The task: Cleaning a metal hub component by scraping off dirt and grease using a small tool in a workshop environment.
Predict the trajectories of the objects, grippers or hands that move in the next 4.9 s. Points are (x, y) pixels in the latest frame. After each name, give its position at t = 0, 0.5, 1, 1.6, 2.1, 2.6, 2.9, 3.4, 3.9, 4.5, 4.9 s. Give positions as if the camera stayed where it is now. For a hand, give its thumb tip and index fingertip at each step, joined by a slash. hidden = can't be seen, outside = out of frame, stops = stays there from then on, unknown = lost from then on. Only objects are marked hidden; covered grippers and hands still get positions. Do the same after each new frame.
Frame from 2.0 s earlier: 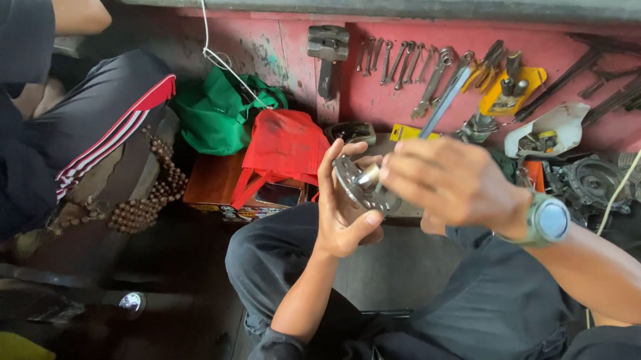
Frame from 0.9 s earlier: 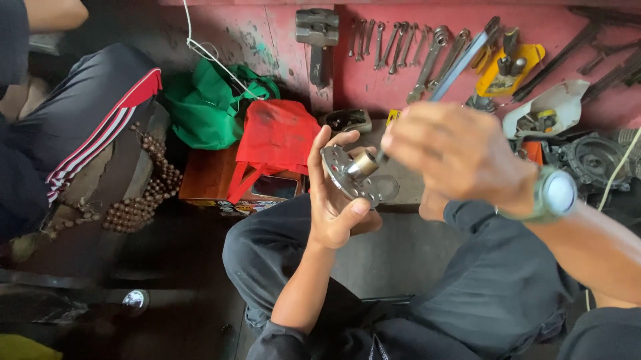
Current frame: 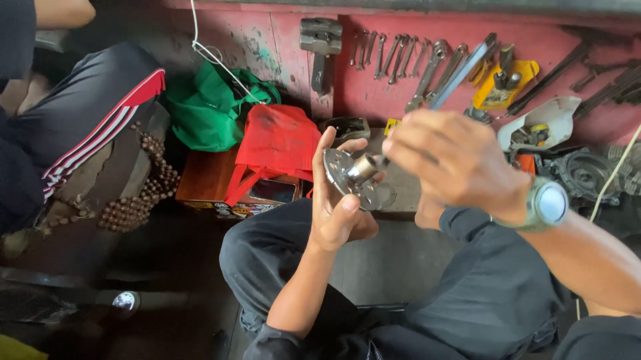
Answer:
long blue-gray metal scraping tool: (442, 97) (429, 110) (435, 107) (436, 105) (441, 96) (423, 120) (424, 117) (439, 97) (433, 102) (429, 112) (432, 106)
left hand: (355, 201)/(331, 130) (354, 202)/(337, 132) (352, 200)/(336, 131) (349, 200)/(334, 130) (345, 196)/(331, 130) (345, 195)/(335, 130) (344, 196)/(335, 131) (348, 207)/(333, 131) (359, 211)/(328, 132) (362, 214)/(334, 130) (361, 217)/(334, 130)
right hand: (406, 154)/(386, 142) (399, 188)/(381, 156) (398, 165)/(380, 158) (400, 168)/(380, 157) (405, 151)/(384, 142) (400, 187)/(376, 170) (398, 175)/(377, 165) (408, 157)/(389, 142) (401, 155)/(384, 149) (401, 173)/(382, 163) (394, 185)/(384, 150)

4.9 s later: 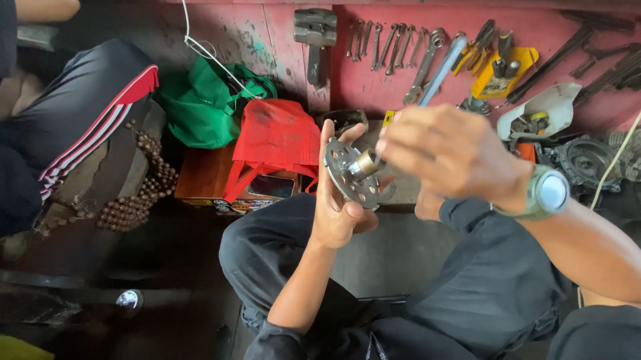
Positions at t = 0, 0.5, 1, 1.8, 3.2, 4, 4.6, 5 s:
perforated metal hub with central sleeve: (355, 171) (355, 171) (356, 171) (356, 170) (372, 173) (372, 170) (368, 166) (363, 170)
long blue-gray metal scraping tool: (428, 96) (427, 101) (443, 81) (423, 108) (452, 100) (476, 67) (461, 83) (466, 72)
left hand: (358, 212)/(329, 124) (363, 208)/(336, 125) (361, 205)/(341, 124) (364, 202)/(344, 128) (370, 200)/(353, 127) (369, 199)/(344, 121) (371, 194)/(336, 111) (370, 194)/(335, 116)
right hand: (391, 179)/(380, 142) (396, 176)/(381, 152) (414, 144)/(388, 126) (401, 170)/(377, 160) (418, 168)/(395, 148) (436, 129)/(414, 114) (420, 144)/(402, 136) (419, 126)/(406, 118)

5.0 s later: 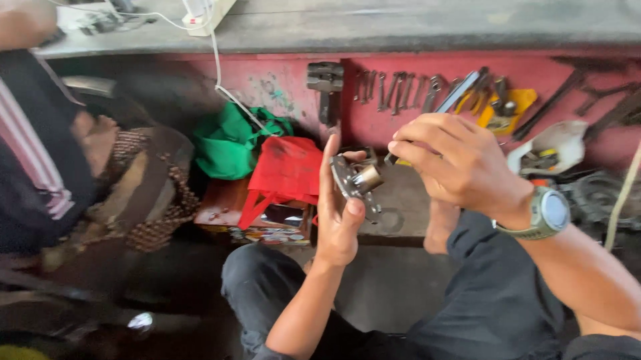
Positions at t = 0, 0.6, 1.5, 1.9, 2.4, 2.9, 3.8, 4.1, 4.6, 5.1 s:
perforated metal hub with central sleeve: (358, 185) (353, 179) (330, 184) (337, 186) (335, 188) (330, 186) (329, 190) stops
long blue-gray metal scraping tool: (444, 106) (437, 111) (389, 141) (390, 139) (396, 133) (376, 141) (391, 125) (395, 125) (382, 141) (402, 125)
left hand: (360, 203)/(337, 140) (358, 190)/(339, 137) (315, 190)/(314, 147) (311, 189)/(326, 150) (314, 194)/(320, 154) (309, 194)/(316, 153) (307, 197)/(314, 153) (305, 198)/(315, 153) (302, 200)/(307, 155) (303, 200)/(310, 155)
right hand: (408, 150)/(395, 142) (404, 158)/(388, 147) (372, 191)/(352, 180) (373, 187)/(345, 174) (374, 180)/(355, 169) (362, 194)/(336, 180) (374, 175)/(353, 164) (378, 174)/(356, 163) (367, 194)/(343, 183) (384, 170)/(354, 161)

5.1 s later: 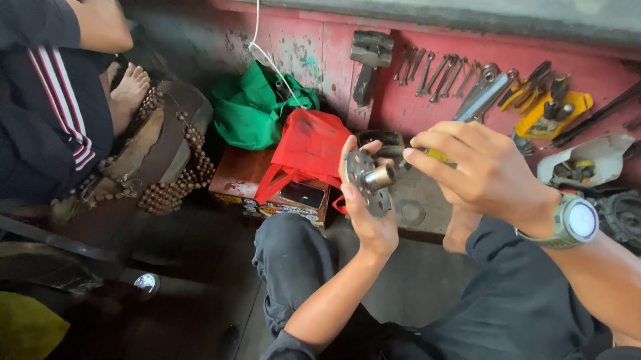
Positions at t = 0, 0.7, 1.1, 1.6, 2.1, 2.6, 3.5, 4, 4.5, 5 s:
long blue-gray metal scraping tool: (471, 113) (461, 116) (443, 134) (468, 108) (444, 134) (455, 122) (450, 133) (455, 119) stops
left hand: (346, 186)/(353, 139) (345, 185)/(353, 137) (342, 182)/(351, 135) (338, 178)/(353, 134) (335, 178)/(356, 132) (329, 173)/(362, 125) (337, 180)/(357, 130) (336, 184)/(350, 131) (340, 188)/(352, 132) (345, 190)/(356, 136)
right hand: (439, 162)/(410, 150) (425, 173)/(403, 155) (412, 186)/(392, 175) (425, 155)/(407, 142) (409, 197)/(392, 173) (417, 178)/(398, 158) (411, 187)/(393, 165) (409, 157)/(398, 149) (411, 172)/(396, 161) (409, 168)/(393, 159)

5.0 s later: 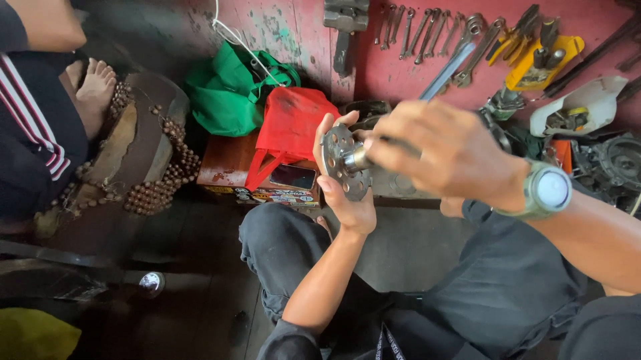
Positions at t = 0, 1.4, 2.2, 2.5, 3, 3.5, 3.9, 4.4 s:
long blue-gray metal scraping tool: (431, 91) (418, 106) (423, 102) (426, 103) (426, 102) (431, 95) (429, 93) (422, 100)
left hand: (322, 178)/(331, 117) (321, 181)/(326, 119) (320, 180)/(326, 117) (320, 181)/(326, 118) (321, 182)/(328, 118) (320, 184)/(324, 122) (316, 185)/(320, 123) (316, 187)/(318, 124)
right hand: (388, 148)/(369, 139) (390, 165)/(363, 156) (393, 160)/(367, 150) (394, 157)/(368, 149) (396, 159)/(370, 151) (402, 153)/(374, 141) (398, 151)/(371, 142) (390, 159)/(366, 149)

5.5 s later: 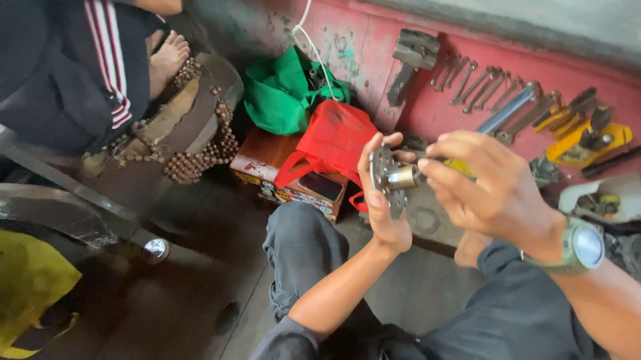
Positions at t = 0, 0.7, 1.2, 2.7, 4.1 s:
long blue-gray metal scraping tool: (486, 127) (475, 132) (478, 128) (472, 139) (468, 136)
right hand: (435, 174)/(426, 163) (429, 178)/(420, 170) (434, 173)/(420, 167) (432, 188)/(413, 177) (432, 185)/(415, 175)

